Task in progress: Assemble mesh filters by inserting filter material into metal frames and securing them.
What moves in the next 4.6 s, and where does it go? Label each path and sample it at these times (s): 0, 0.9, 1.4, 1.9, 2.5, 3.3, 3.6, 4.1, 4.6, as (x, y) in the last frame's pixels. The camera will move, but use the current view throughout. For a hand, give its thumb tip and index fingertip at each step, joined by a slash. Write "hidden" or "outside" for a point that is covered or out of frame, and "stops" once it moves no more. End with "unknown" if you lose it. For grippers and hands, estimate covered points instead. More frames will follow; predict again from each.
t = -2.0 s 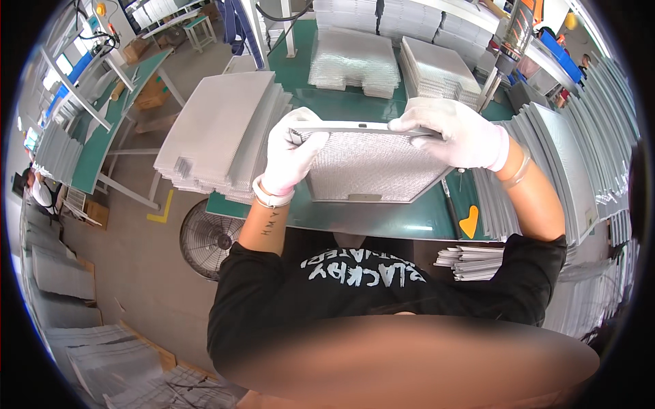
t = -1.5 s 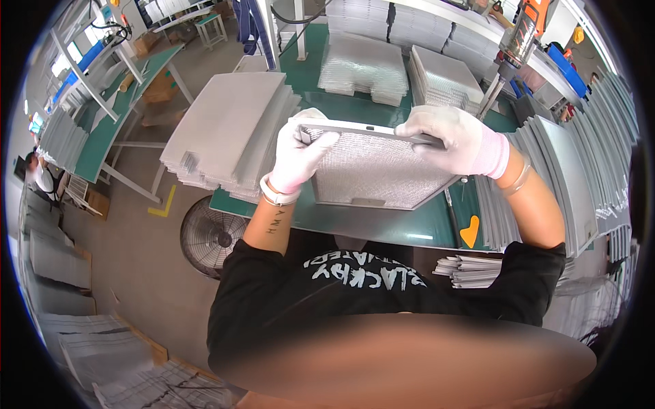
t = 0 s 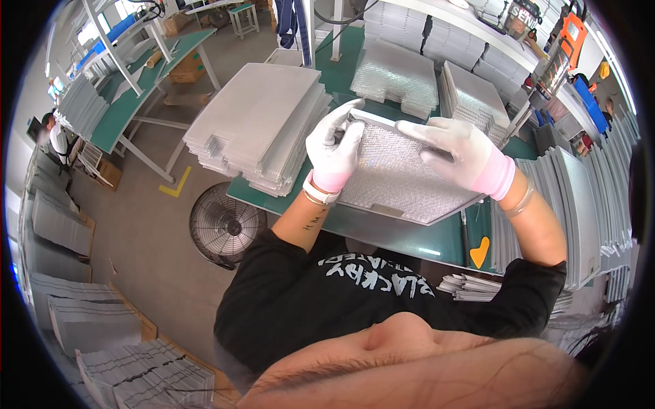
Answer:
metal-framed mesh filter: (399, 172) (398, 177) (401, 183) (401, 172) (404, 174) (400, 176) (411, 167) (388, 222) (380, 247)
left hand: (365, 129)/(353, 103) (360, 130)/(351, 112) (365, 136)/(355, 116) (357, 136)/(351, 118) (356, 135)/(346, 121) (351, 132)/(340, 114) (350, 126)/(345, 108) (348, 147)/(350, 143) (342, 176)/(351, 177)
right hand: (436, 152)/(403, 122) (413, 145)/(394, 116) (398, 138)/(400, 130) (415, 147)/(421, 135) (405, 145)/(410, 134) (372, 128)/(376, 121) (474, 110)/(464, 97) (478, 268)/(474, 245) (470, 250)/(480, 238)

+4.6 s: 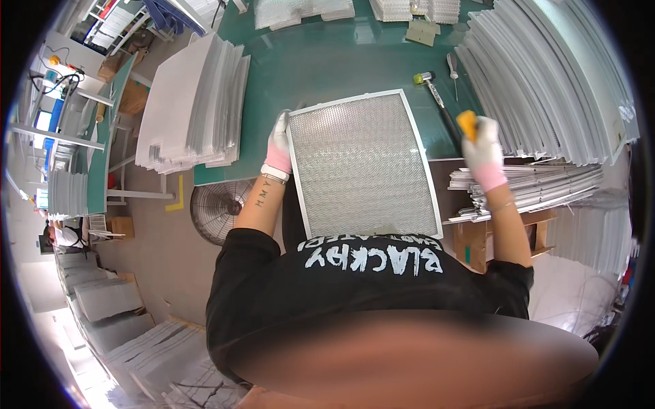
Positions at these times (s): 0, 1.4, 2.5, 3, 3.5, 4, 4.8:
metal-framed mesh filter: (362, 167) (354, 168) (338, 82) (334, 82) (314, 67) (319, 68) (352, 102)
yellow plastic scraper: (468, 125) (351, 147) (484, 115) stops
mallet with black handle and yellow-green tip: (443, 111) (443, 111) (466, 132) (443, 111) (577, 82) (486, 83) (446, 114)
left hand: (288, 112)/(301, 108) (271, 124)/(287, 115) (406, 50)/(396, 42) (401, 49)/(394, 42) (419, 56)/(406, 22) (419, 59)/(409, 22) (333, 176)/(324, 163)
right hand: (466, 137)/(472, 121) (367, 151)/(365, 144) (446, 132)/(459, 112) (432, 128)/(446, 102) (554, 107)/(577, 66) (505, 120)/(499, 77) (455, 93)/(461, 66)

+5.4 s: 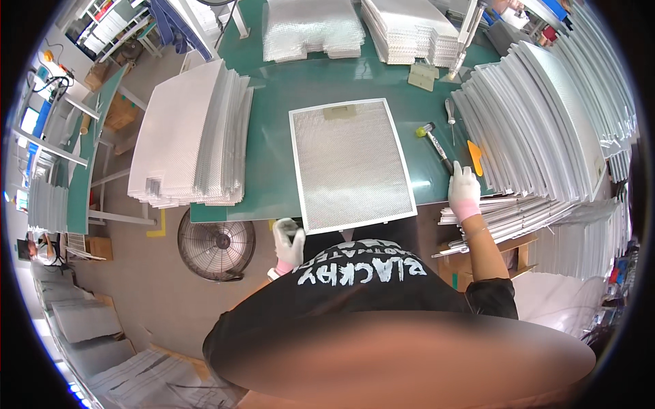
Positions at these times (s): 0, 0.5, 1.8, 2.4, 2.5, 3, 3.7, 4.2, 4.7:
metal-framed mesh filter: (351, 165) (353, 165) (355, 157) (339, 165) (347, 163) (575, 132) (571, 97) (569, 101) (567, 103)
mallet with black handle and yellow-green tip: (443, 156) (413, 123) (468, 181) (454, 161) stops
notched silver mesh sheet: (171, 130) (171, 130) (171, 130) (171, 130) (171, 130) (171, 130) (176, 123) (177, 119) (300, 79)
left hand: (304, 228)/(297, 219) (306, 220)/(317, 227) (316, 221)/(324, 218) (221, 215)/(232, 205) (220, 204)/(230, 192) (263, 160)/(250, 114) (197, 166)/(168, 163) (165, 160)/(143, 155) (312, 199)/(277, 162)
right hand: (451, 176)/(457, 161) (418, 140)/(413, 120) (473, 202)/(473, 180) (431, 153)/(437, 126) (440, 168)/(438, 148) (595, 242)/(606, 230) (608, 165)/(613, 159) (597, 163)/(600, 162) (452, 166)/(460, 143)

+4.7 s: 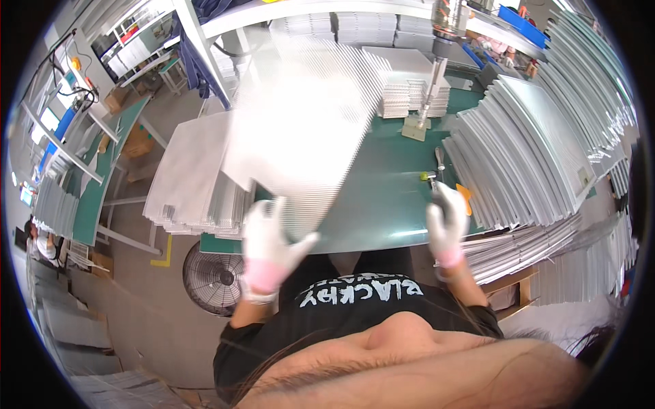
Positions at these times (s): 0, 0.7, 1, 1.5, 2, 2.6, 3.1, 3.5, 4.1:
notched silver mesh sheet: (302, 133) (334, 177) (330, 179) (334, 176) hidden hidden hidden hidden hidden
notched coarse translucent mesh sheet: (325, 76) (322, 74) (299, 72) (333, 170) (333, 173) (335, 168) (337, 166) (333, 155) (333, 155)
notched silver mesh sheet: (409, 65) (409, 65) (409, 65) (409, 65) (409, 65) (409, 65) (405, 68) (409, 59) (314, 119)
left hand: (310, 236)/(281, 202) (295, 93)/(272, 81) (263, 66)/(256, 58) (304, 210)/(284, 188) (312, 212)/(297, 192) (312, 211)/(298, 193) (312, 211)/(307, 188) (305, 217)/(287, 189) (329, 181)/(323, 163)
right hand: (434, 205)/(440, 183) (366, 198)/(364, 179) (366, 195)/(362, 177) (382, 200)/(396, 170) (378, 198)/(381, 173) (379, 197)/(379, 177) (383, 82)/(399, 83) (396, 72)/(416, 69) (354, 190)/(367, 148)

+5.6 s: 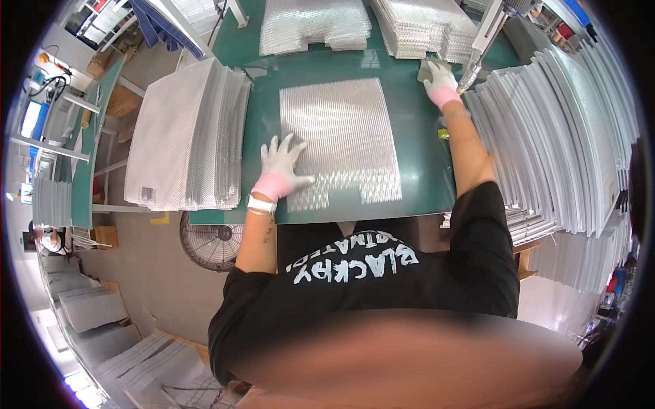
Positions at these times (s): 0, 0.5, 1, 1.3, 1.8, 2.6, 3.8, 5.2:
notched silver mesh sheet: (340, 140) (335, 160) (343, 166) (343, 167) (342, 169) (334, 169) (355, 172) (350, 138)
gray-beige plastic latch: (428, 73) (406, 126) (353, 229) (354, 228) (354, 234) (355, 222) (369, 223) (338, 180)
left hand: (312, 181)/(305, 142) (321, 226)/(328, 236) (327, 223)/(335, 225) (327, 223)/(336, 225) (345, 229)/(350, 237) (362, 205)/(366, 178) (372, 209)/(384, 188) (409, 226)/(420, 218)
right hand: (427, 83)/(429, 66) (404, 126)/(410, 108) (358, 230)/(350, 222) (359, 229)/(353, 222) (373, 218)/(365, 220) (366, 222)/(356, 230) (366, 240)/(361, 232) (414, 257)/(416, 254)

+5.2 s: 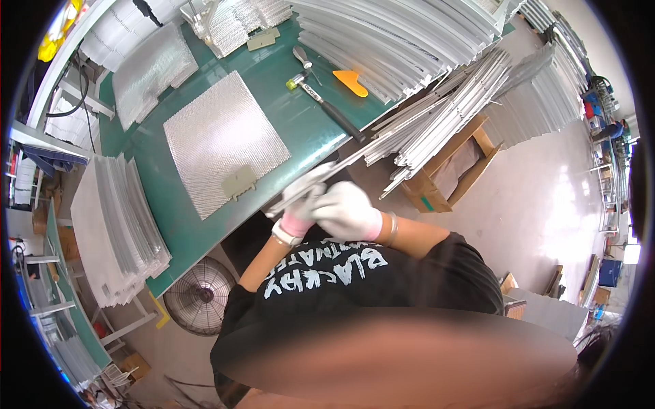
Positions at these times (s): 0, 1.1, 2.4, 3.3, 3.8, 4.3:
notched silver mesh sheet: (223, 143) (223, 143) (223, 143) (193, 143) (192, 138) (203, 146)
gray-beige plastic latch: (238, 181) (238, 181) (238, 181) (212, 172) (205, 171) (221, 178)
long bendable aluminum frame strip: (374, 145) (366, 155) (324, 199) (307, 193) (307, 193) (320, 184)
left hand: (316, 184)/(322, 170) (249, 254)/(254, 240) (273, 200)/(284, 187) (241, 142)/(250, 140) (238, 139)/(241, 138) (274, 176)/(269, 166)
right hand: (325, 208)/(322, 204) (410, 116)/(406, 115) (273, 155)/(272, 153) (276, 164)/(266, 144) (275, 165)/(264, 143) (253, 134)/(256, 131)

